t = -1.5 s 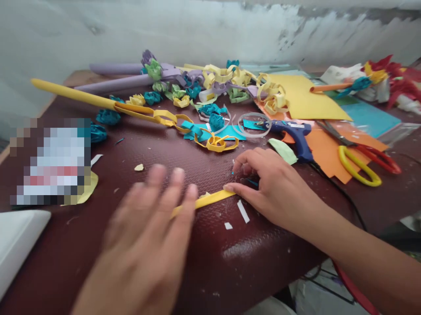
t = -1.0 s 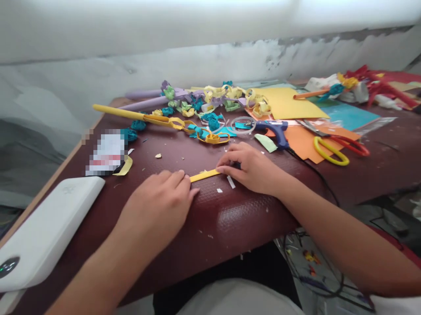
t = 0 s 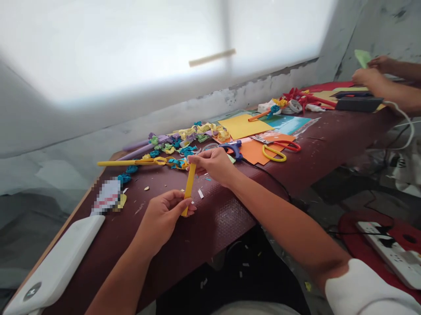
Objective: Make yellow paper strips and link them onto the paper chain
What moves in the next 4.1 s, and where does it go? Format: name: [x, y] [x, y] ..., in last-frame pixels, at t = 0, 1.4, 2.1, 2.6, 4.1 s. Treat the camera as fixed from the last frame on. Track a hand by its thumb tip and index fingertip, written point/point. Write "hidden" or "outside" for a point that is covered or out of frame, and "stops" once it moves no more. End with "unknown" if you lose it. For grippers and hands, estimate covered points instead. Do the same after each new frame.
yellow paper strip: [189, 188] [182, 206] [189, 208] [190, 213] [191, 213]
thin white tape roll: hidden [203, 153] [197, 182] [189, 184] [195, 184]
left hand: [197, 196]/[193, 200] [181, 184]/[187, 186] [184, 189]/[181, 187] [185, 190]/[184, 188] [188, 191]/[190, 188]
right hand: [182, 157]/[189, 165] [199, 159]/[200, 153] [188, 175]/[188, 172] [181, 193]/[189, 185] [184, 189]/[194, 184]

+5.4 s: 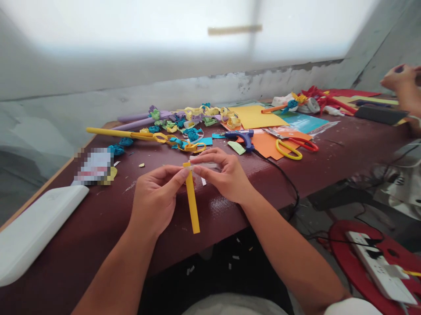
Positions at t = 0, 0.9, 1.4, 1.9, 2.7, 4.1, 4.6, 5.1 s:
yellow paper strip: [192, 198] [188, 210] [185, 219] [185, 270] [190, 242] [185, 193] [155, 207] [167, 219]
thin white tape roll: [205, 164] [202, 171] [201, 176] [215, 182] [200, 199] [227, 153] stops
left hand: [192, 170]/[190, 171] [180, 187]/[189, 186] [184, 198]/[189, 203] [167, 219]/[181, 235] [177, 201]/[182, 202] [153, 201]/[158, 202] unknown
right hand: [192, 169]/[190, 161] [183, 185]/[177, 163] [185, 188]/[181, 194] [208, 165]/[209, 138] [220, 178]/[212, 147] [216, 150]/[216, 146] [158, 201]/[184, 203] [171, 216]/[205, 210]

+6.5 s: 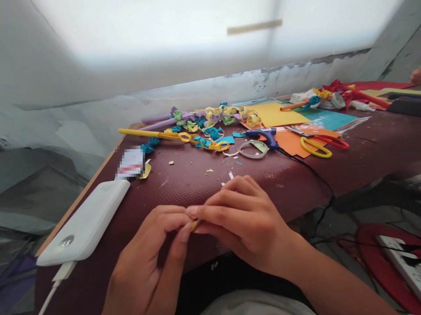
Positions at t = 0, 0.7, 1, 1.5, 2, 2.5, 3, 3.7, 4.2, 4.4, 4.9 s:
yellow paper strip: [195, 226] [211, 232] [199, 257] [206, 271] [207, 276] [204, 281] [216, 230] [219, 230] [220, 226] [219, 228] [212, 267]
left hand: [188, 229]/[197, 222] [208, 222]/[206, 216] [210, 224]/[207, 221] [216, 225]/[216, 222] [219, 232]/[222, 228] [220, 238]/[223, 232] [214, 240]/[220, 229] [216, 239]/[221, 226] [219, 239]/[227, 230] [217, 239]/[225, 233] [222, 228]/[220, 225]
right hand: [198, 226]/[191, 215] [202, 224]/[211, 214] [213, 225]/[208, 220] [224, 230]/[210, 230] [225, 231]/[216, 235] [225, 231]/[219, 239] [225, 231]/[218, 237] [228, 233]/[221, 236] [225, 230]/[221, 236] [226, 231]/[221, 235] [236, 233]/[238, 238]

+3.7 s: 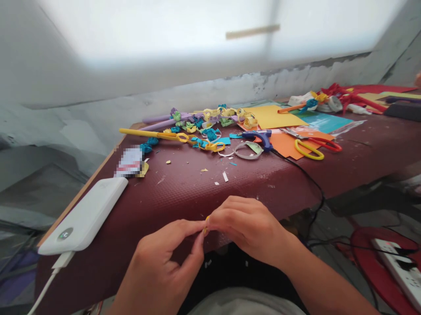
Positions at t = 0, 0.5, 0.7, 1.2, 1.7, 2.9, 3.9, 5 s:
yellow paper strip: [207, 226] [207, 222] [207, 224] [198, 260] [265, 235] [241, 124] [233, 135] [224, 136]
yellow paper chain on a yellow stick: [174, 136] [174, 136] [174, 136] [174, 136] [174, 136] [178, 136] [179, 137] [186, 137]
left hand: [204, 235]/[210, 223] [206, 234]/[214, 227] [204, 235]/[212, 229] [209, 224]/[209, 222] [242, 224]/[240, 196] [218, 122]/[216, 125] [214, 122]/[212, 126] [226, 131]/[224, 136]
right hand: [213, 228]/[207, 231] [212, 226]/[208, 232] [213, 227]/[208, 230] [222, 229]/[224, 233] [257, 243]/[238, 229] [273, 122]/[262, 125] [240, 139]/[232, 131] [232, 147]/[226, 151]

